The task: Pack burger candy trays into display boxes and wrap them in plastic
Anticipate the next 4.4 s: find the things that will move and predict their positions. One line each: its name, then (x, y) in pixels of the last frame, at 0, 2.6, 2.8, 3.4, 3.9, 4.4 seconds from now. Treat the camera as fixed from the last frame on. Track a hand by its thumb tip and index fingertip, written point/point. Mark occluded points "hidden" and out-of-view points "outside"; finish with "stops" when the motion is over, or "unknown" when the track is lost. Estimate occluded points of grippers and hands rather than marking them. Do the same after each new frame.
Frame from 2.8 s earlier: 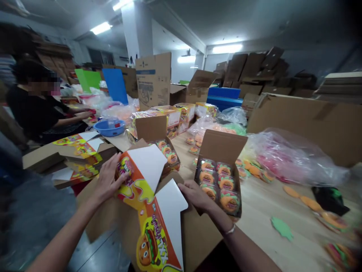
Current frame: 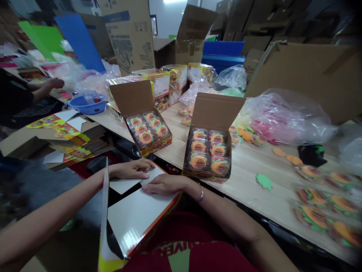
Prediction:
printed cardboard display box: (139, 212) hidden (142, 192) (144, 200) (148, 194) (151, 195)

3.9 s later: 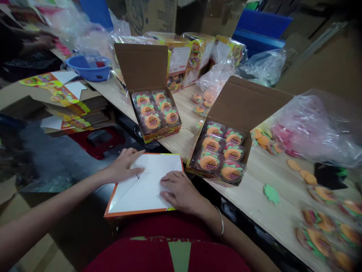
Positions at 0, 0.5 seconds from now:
left hand: (144, 166)/(145, 151) (156, 177)/(159, 152)
right hand: (161, 194)/(159, 188) (152, 217)/(159, 192)

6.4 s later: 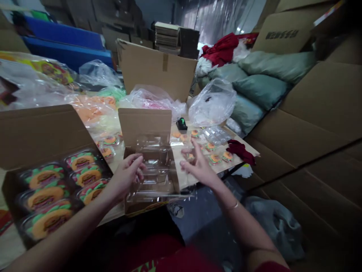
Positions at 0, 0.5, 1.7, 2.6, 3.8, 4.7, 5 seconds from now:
packaged burger candy: (191, 165) (191, 165) (186, 168) (147, 160) (138, 166) (143, 166) (143, 165)
packaged burger candy: (203, 161) (203, 161) (203, 161) (203, 160) (150, 158) (155, 160) (160, 157)
left hand: (144, 157)/(143, 155) (136, 182)/(129, 163) (174, 178)/(169, 162) (154, 164)/(154, 155) (137, 162)/(144, 161) (143, 164)/(148, 161) (149, 168)/(154, 161)
right hand: (183, 157)/(192, 136) (163, 166)/(165, 149) (184, 170)/(186, 164) (202, 161)/(202, 157) (146, 165)/(151, 155) (154, 169)/(156, 153) (187, 151)/(187, 148)

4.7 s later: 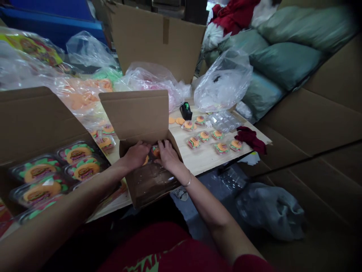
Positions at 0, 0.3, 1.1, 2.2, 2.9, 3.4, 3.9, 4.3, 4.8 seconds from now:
packaged burger candy: (193, 142) (192, 142) (195, 152) hidden (147, 173) (147, 172) (146, 171) stops
packaged burger candy: (221, 147) (221, 147) (221, 147) (207, 154) (163, 162) stops
packaged burger candy: (236, 145) (236, 145) (236, 145) (236, 145) (236, 145) (234, 143) (192, 153) (153, 187) (153, 189)
packaged burger candy: (204, 137) (204, 137) (204, 137) (204, 137) (204, 137) (204, 137) (204, 137) (203, 141) (205, 147)
left hand: (144, 155)/(149, 152) (150, 160)/(155, 152) (198, 160)/(197, 147) unknown
right hand: (156, 161)/(157, 143) (192, 141)/(191, 138) (201, 154)/(198, 149) (204, 153)/(206, 151) (160, 169)/(158, 158) (229, 144)/(233, 138) (183, 161)/(191, 143) (200, 144)/(199, 138) (200, 150)/(205, 143)

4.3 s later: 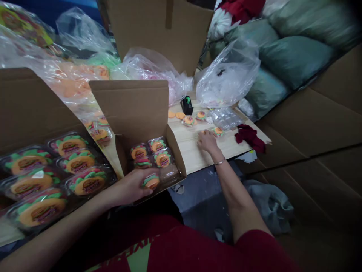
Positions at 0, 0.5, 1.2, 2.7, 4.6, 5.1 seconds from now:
printed cardboard display box: (147, 155) (147, 155) (147, 155) (144, 149) (145, 144) (145, 144)
clear plastic tray: hidden hidden hidden hidden (224, 111) (236, 100)
packaged burger candy: (203, 136) (205, 142) (184, 152) (162, 173) (166, 175) (166, 175)
left hand: (151, 188)/(160, 173) (152, 186)/(149, 176) (157, 181)/(158, 167) (143, 175)/(137, 159) unknown
right hand: (200, 139)/(199, 133) (199, 145)/(205, 139) (185, 126)/(180, 127) (163, 178)/(153, 168) (217, 118)/(218, 121) (258, 109)/(255, 114)

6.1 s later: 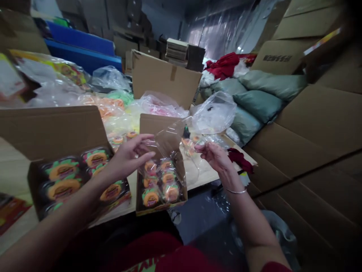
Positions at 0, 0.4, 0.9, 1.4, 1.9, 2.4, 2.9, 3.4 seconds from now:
printed cardboard display box: (162, 170) (162, 170) (162, 170) (162, 170) (162, 170) (162, 170) (170, 158) (172, 155)
clear plastic tray: (169, 155) (163, 157) (161, 177) (161, 174) (161, 172) (160, 175) (161, 174) (164, 170)
left hand: (154, 154)/(151, 137) (146, 157)/(142, 146) (146, 186)/(143, 172) (167, 200)/(170, 193) (169, 198)/(171, 190) (159, 194)/(171, 192) (158, 196)/(170, 183) (157, 188)/(164, 174)
right hand: (209, 143)/(206, 148) (200, 153)/(201, 140) (173, 166)/(177, 153) (169, 174)/(176, 157) (176, 199)/(171, 173) (174, 191)/(172, 174) (180, 197)/(178, 176) (180, 189)/(177, 173)

